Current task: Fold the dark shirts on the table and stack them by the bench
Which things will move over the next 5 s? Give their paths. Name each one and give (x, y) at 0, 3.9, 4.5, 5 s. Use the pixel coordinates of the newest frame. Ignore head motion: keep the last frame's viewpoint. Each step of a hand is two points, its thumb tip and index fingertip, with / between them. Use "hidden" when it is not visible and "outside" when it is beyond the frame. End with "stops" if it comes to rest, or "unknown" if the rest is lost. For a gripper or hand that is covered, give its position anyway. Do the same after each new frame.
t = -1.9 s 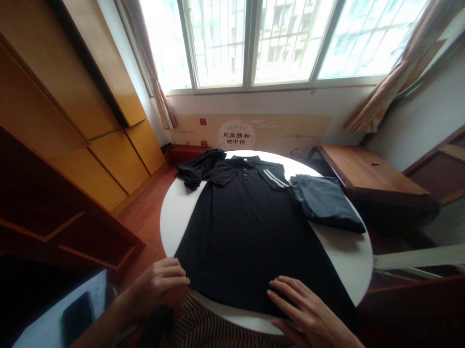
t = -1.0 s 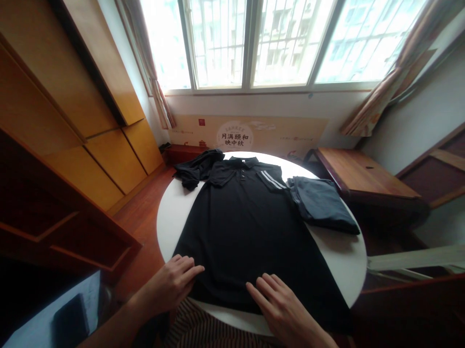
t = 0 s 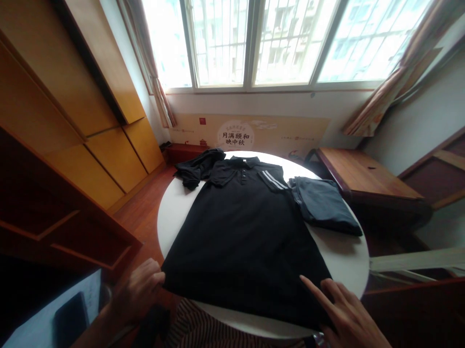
black polo shirt with white sleeve stripes: (247, 232) (244, 196) stops
left hand: (157, 275)/(161, 288) (209, 163)/(207, 164) (218, 216)/(224, 207) (199, 204)/(210, 202)
right hand: (333, 312)/(302, 278) (285, 170)/(287, 171) (284, 229)/(276, 223) (296, 222)/(285, 215)

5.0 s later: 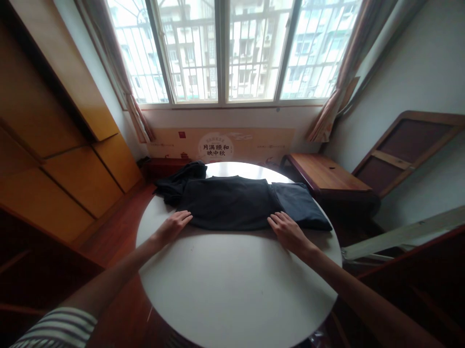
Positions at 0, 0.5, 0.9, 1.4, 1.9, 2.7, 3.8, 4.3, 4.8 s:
black polo shirt with white sleeve stripes: (225, 204) (229, 204) (226, 212) (224, 233) (222, 234) (227, 232) (253, 225) stops
left hand: (182, 221)/(194, 218) (177, 219)/(189, 216) (146, 193)/(151, 190) (183, 192)/(180, 191) (179, 217)/(175, 209) (203, 209)/(201, 196) (260, 285)/(257, 248) (272, 261)/(277, 242) (295, 261)/(293, 255)
right hand: (278, 226)/(267, 221) (285, 223)/(273, 220) (321, 183)/(312, 178) (261, 186)/(251, 180) (230, 227)/(225, 217) (225, 205)/(216, 203) (258, 192)/(253, 193) (248, 195)/(253, 190) (250, 183)/(252, 178)

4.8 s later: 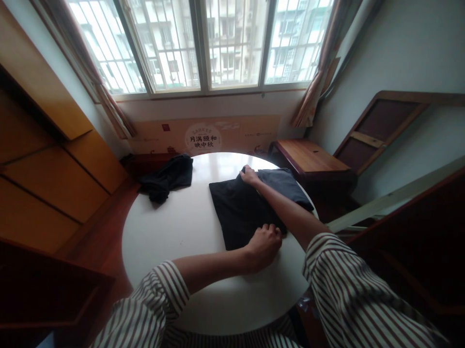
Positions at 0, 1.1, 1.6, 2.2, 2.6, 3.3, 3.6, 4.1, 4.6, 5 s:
left hand: (280, 241)/(279, 236) (227, 180)/(228, 181) (233, 178)/(233, 180) (235, 252)/(240, 250) (237, 245)/(237, 249) (237, 259)/(236, 259) (239, 262)/(235, 265) (242, 192)/(244, 185) (231, 183)/(233, 178) (224, 195)/(225, 186)
right hand: (237, 171)/(238, 166) (237, 262)/(228, 238) (236, 282)/(228, 239) (263, 259)/(246, 252) (253, 263)/(242, 252) (257, 248)/(247, 248) (259, 255)/(254, 254) (232, 250)/(229, 221) (264, 216)/(263, 209) (278, 222)/(274, 213)

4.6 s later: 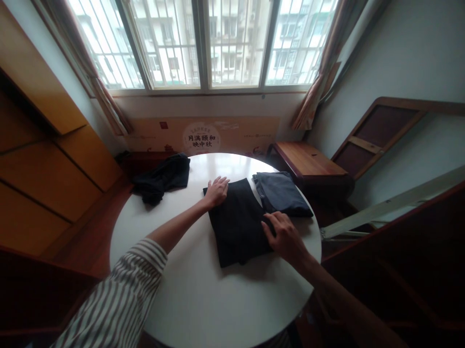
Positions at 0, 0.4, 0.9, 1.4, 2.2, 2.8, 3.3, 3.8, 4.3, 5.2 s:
black polo shirt with white sleeve stripes: (240, 220) (243, 222) (241, 221) (238, 238) (233, 235) (234, 246) (241, 254) (241, 256) (247, 268) (284, 192)
left hand: (228, 186)/(231, 180) (221, 197)/(223, 189) (223, 212)/(207, 201) (218, 221)/(207, 207) (212, 189)/(212, 185) (202, 230)/(208, 224) (220, 257)/(231, 249) (213, 258)/(217, 237) (218, 255)/(214, 235) (284, 184)/(280, 176)
right hand: (262, 222)/(261, 215) (276, 228)/(272, 218) (261, 222)/(264, 218) (252, 219)/(261, 211) (234, 188)/(238, 190) (266, 218)/(263, 216) (258, 231)/(246, 228) (244, 233)/(244, 219) (263, 249)/(255, 234) (296, 177)/(294, 177)

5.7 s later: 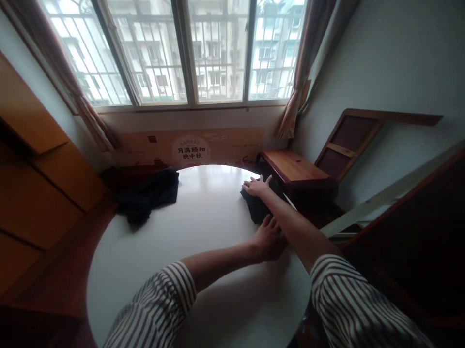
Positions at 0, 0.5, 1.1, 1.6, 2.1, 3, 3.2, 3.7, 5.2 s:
plain black buttoned shirt: (147, 195) (147, 195) (179, 203) (197, 203) (205, 208) (197, 226) (198, 226) (201, 246) (218, 231)
left hand: (288, 244)/(292, 230) (190, 209)/(189, 205) (187, 215)/(187, 209) (143, 197)/(162, 191) (175, 209)/(181, 207) (146, 198)/(148, 203) (153, 200)/(153, 201) (204, 218)/(211, 207) (185, 219)/(189, 200)
right hand: (244, 186)/(245, 183) (218, 208)/(220, 213) (214, 215)/(211, 198) (224, 194)/(217, 199) (218, 211)/(220, 201) (221, 202)/(224, 201) (220, 207)/(222, 204) unknown

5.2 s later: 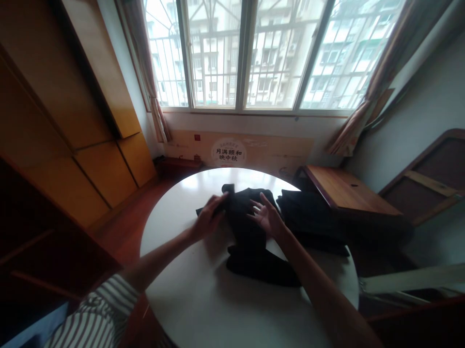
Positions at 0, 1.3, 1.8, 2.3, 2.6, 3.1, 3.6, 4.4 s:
plain black buttoned shirt: (248, 232) (234, 225) (234, 214) (247, 217) (242, 216) (229, 236) (231, 236) (228, 220)
left hand: (223, 211)/(229, 196) (226, 179)/(220, 181) (216, 167)/(214, 165) (220, 225)/(223, 211) (223, 218)/(232, 214) (203, 218)/(206, 220) (202, 205)/(201, 209) (210, 223)/(219, 217)
right hand: (259, 197)/(254, 195) (232, 219)/(233, 210) (261, 173)/(261, 172) (246, 261)/(248, 231) (253, 237)/(245, 221) (259, 250)/(250, 235) (257, 243)/(241, 236) (247, 241)/(240, 237)

